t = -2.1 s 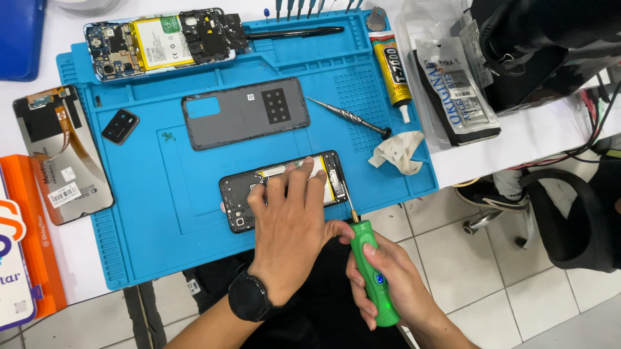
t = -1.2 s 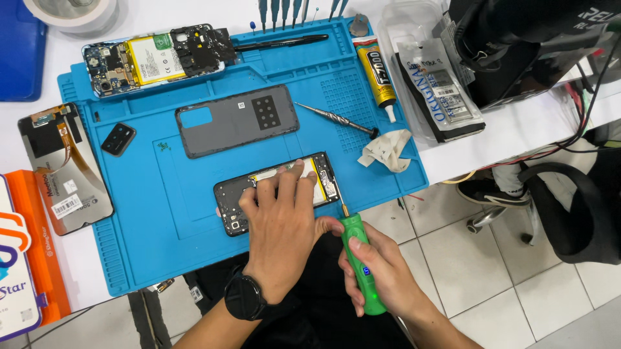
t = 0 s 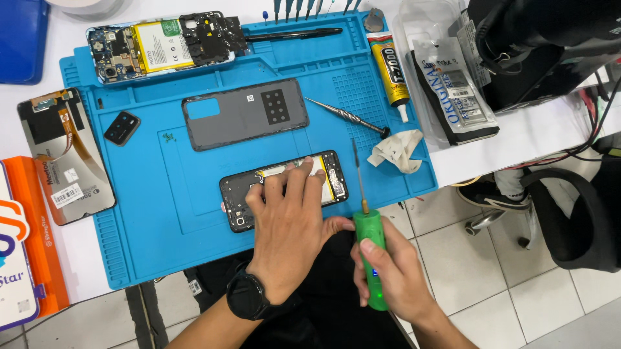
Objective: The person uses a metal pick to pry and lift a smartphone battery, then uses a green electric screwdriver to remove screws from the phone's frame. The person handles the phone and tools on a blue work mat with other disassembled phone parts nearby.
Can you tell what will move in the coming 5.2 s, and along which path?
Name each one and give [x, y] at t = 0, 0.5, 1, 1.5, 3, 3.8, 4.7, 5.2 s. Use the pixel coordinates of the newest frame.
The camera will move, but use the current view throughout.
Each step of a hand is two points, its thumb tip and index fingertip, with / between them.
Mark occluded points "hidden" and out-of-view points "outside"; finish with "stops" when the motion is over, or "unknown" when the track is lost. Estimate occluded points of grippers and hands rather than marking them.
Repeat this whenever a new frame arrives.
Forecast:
black smartphone with exposed battery: [283, 191] [282, 191] [283, 190] [283, 189] [281, 197] [286, 209] stops
green electric screwdriver: [372, 252] [377, 269] [371, 262] [394, 243] [353, 215] [318, 269] stops
left hand: [361, 223]/[317, 179] [358, 223]/[316, 178] [360, 222]/[314, 177] [352, 226]/[317, 175] [251, 207]/[262, 175] [256, 233]/[260, 203] [253, 234]/[256, 205] [251, 235]/[254, 206]
right hand: [360, 240]/[353, 242] [370, 255]/[350, 248] [364, 246]/[343, 244] [387, 232]/[368, 217] [342, 223]/[351, 182] [307, 283]/[301, 241] [308, 280]/[296, 248] [308, 280]/[296, 250]

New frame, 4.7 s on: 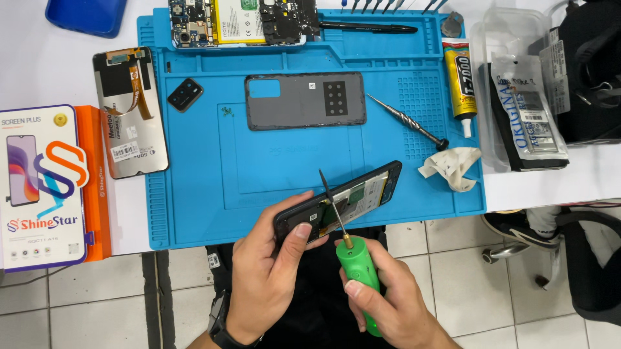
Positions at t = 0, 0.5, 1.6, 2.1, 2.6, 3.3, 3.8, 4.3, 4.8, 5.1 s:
black smartphone with exposed battery: [339, 205] [335, 206] [325, 207] [322, 209] [321, 208] [322, 208] [320, 210] [319, 211] [314, 210] [313, 210]
green electric screwdriver: [359, 271] [357, 272] [363, 264] [366, 260] [364, 258] [370, 258] [377, 254] [376, 256] [374, 255] [368, 263]
left hand: [306, 224]/[309, 194] [302, 224]/[306, 195] [288, 220]/[293, 195] [285, 221]/[290, 197] [288, 224]/[291, 198] [287, 225]/[290, 199] [284, 224]/[286, 199] [283, 225]/[285, 199] [280, 225]/[282, 199] [277, 225]/[278, 199]
right hand: [347, 280]/[336, 245] [347, 279]/[335, 246] [359, 265]/[346, 236] [358, 260]/[347, 239] [356, 260]/[345, 244] [363, 259]/[351, 237] [367, 255]/[355, 236] [370, 254]/[356, 231] [367, 254]/[352, 232] [363, 264]/[347, 240]

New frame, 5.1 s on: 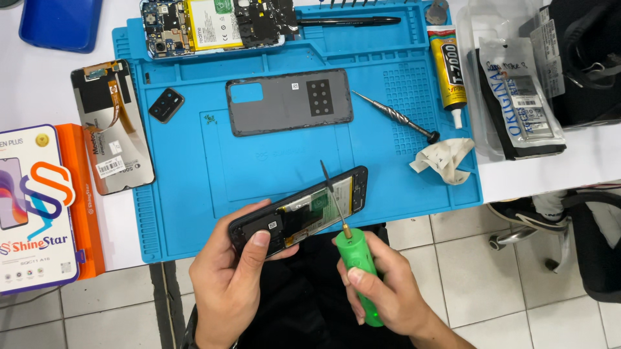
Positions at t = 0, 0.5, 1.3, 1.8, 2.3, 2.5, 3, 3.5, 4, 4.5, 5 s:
black smartphone with exposed battery: [299, 215] [299, 216] [291, 213] [291, 213] [292, 213] [292, 214] [293, 213] [290, 213] [295, 215] [273, 198] [243, 256]
green electric screwdriver: [359, 265] [372, 265] [368, 267] [366, 269] [355, 274] [352, 275] [359, 272] [377, 262] [356, 271] [402, 241] [380, 260]
left hand: [262, 233]/[263, 206] [262, 235]/[264, 207] [253, 230]/[255, 205] [254, 233]/[255, 208] [254, 235]/[258, 207] [255, 235]/[259, 207] [257, 236]/[259, 208] [253, 233]/[255, 208] [256, 235]/[259, 206] [254, 203]/[242, 194] [242, 217]/[246, 178]
right hand: [352, 267]/[338, 242] [366, 263]/[343, 239] [363, 265]/[342, 243] [362, 266]/[342, 243] [349, 277]/[327, 256] [347, 277]/[325, 254] [350, 278]/[328, 254] [372, 257]/[348, 234] [349, 272]/[327, 250] [392, 242]/[376, 203] [374, 266]/[361, 230]

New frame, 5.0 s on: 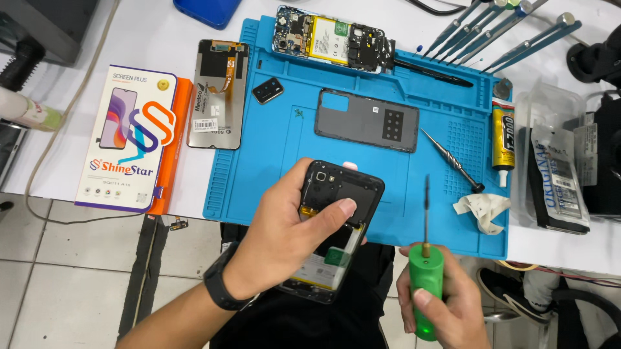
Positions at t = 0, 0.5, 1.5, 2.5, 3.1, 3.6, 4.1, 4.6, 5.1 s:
black smartphone with exposed battery: [330, 233] [293, 242] [276, 265] [313, 193] [295, 152] [300, 160] [302, 163] [293, 160] [296, 160]
green electric screwdriver: [426, 279] [398, 258] [408, 249] [409, 241] [420, 256] [383, 290] [375, 298] [355, 302] [353, 303]
left hand: [347, 198]/[347, 170] [329, 211]/[309, 207] [321, 239]/[307, 234] [359, 246]/[346, 177] [316, 195]/[306, 150] [317, 207]/[303, 158] [326, 207]/[313, 156] [321, 210]/[296, 148] [321, 209]/[303, 148]
right hand: [424, 280]/[408, 250] [384, 268]/[385, 229] [388, 260]/[389, 224] [386, 232]/[406, 209] [401, 261]/[403, 221] [363, 301]/[367, 259] [350, 313]/[354, 291] [332, 319]/[339, 306] [332, 317]/[339, 306]

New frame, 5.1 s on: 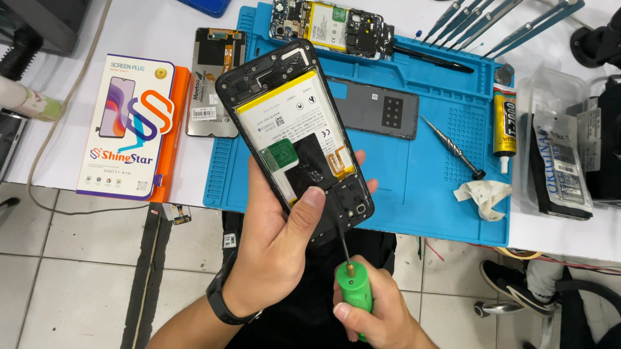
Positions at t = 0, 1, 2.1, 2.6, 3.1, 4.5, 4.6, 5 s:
black smartphone with exposed battery: [296, 142] [295, 145] [294, 150] [296, 159] [298, 186] [334, 219] [334, 222] [340, 232]
green electric screwdriver: [355, 290] [351, 294] [352, 295] [351, 297] [383, 295] [383, 279] [385, 278] [395, 272]
left hand: [321, 190]/[302, 131] [314, 188]/[289, 122] [311, 193]/[290, 126] [308, 195]/[296, 131] [307, 207]/[306, 158] [343, 251]/[337, 194] [343, 254]/[341, 199] [348, 265]/[346, 210]
right hand: [334, 303]/[341, 293] [332, 309]/[335, 304] [336, 311]/[339, 303] [335, 321]/[335, 305] [359, 313]/[366, 299] [360, 299]/[369, 286] [362, 298]/[371, 288] [374, 292]/[380, 281]

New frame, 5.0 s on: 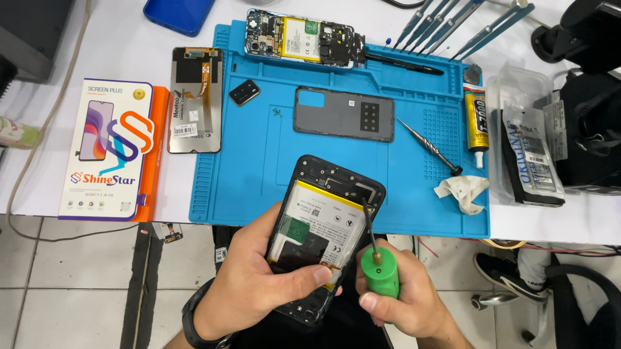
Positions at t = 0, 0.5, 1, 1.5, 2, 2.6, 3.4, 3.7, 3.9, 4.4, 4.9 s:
black smartphone with exposed battery: [321, 238] [319, 237] [322, 239] [323, 237] [336, 235] [336, 235] [326, 187] [347, 191] [353, 185] [345, 179] [344, 179]
green electric screwdriver: [380, 272] [377, 281] [383, 278] [379, 284] [385, 271] [383, 270] [499, 283] outside outside outside outside
left hand: [330, 269]/[327, 215] [328, 271]/[323, 217] [331, 271]/[325, 217] [333, 267]/[329, 218] [343, 264]/[333, 225] [344, 264]/[336, 228] [324, 182]/[331, 160] [353, 186]/[348, 175] [362, 184]/[366, 167] [351, 186]/[361, 152] [348, 218]/[357, 152]
right hand: [361, 294]/[368, 282] [357, 302]/[363, 289] [364, 300]/[364, 288] [365, 306]/[357, 299] [369, 288]/[365, 286] [366, 283]/[363, 288] [464, 283]/[471, 251] outside outside [591, 206]/outside [577, 207]/outside

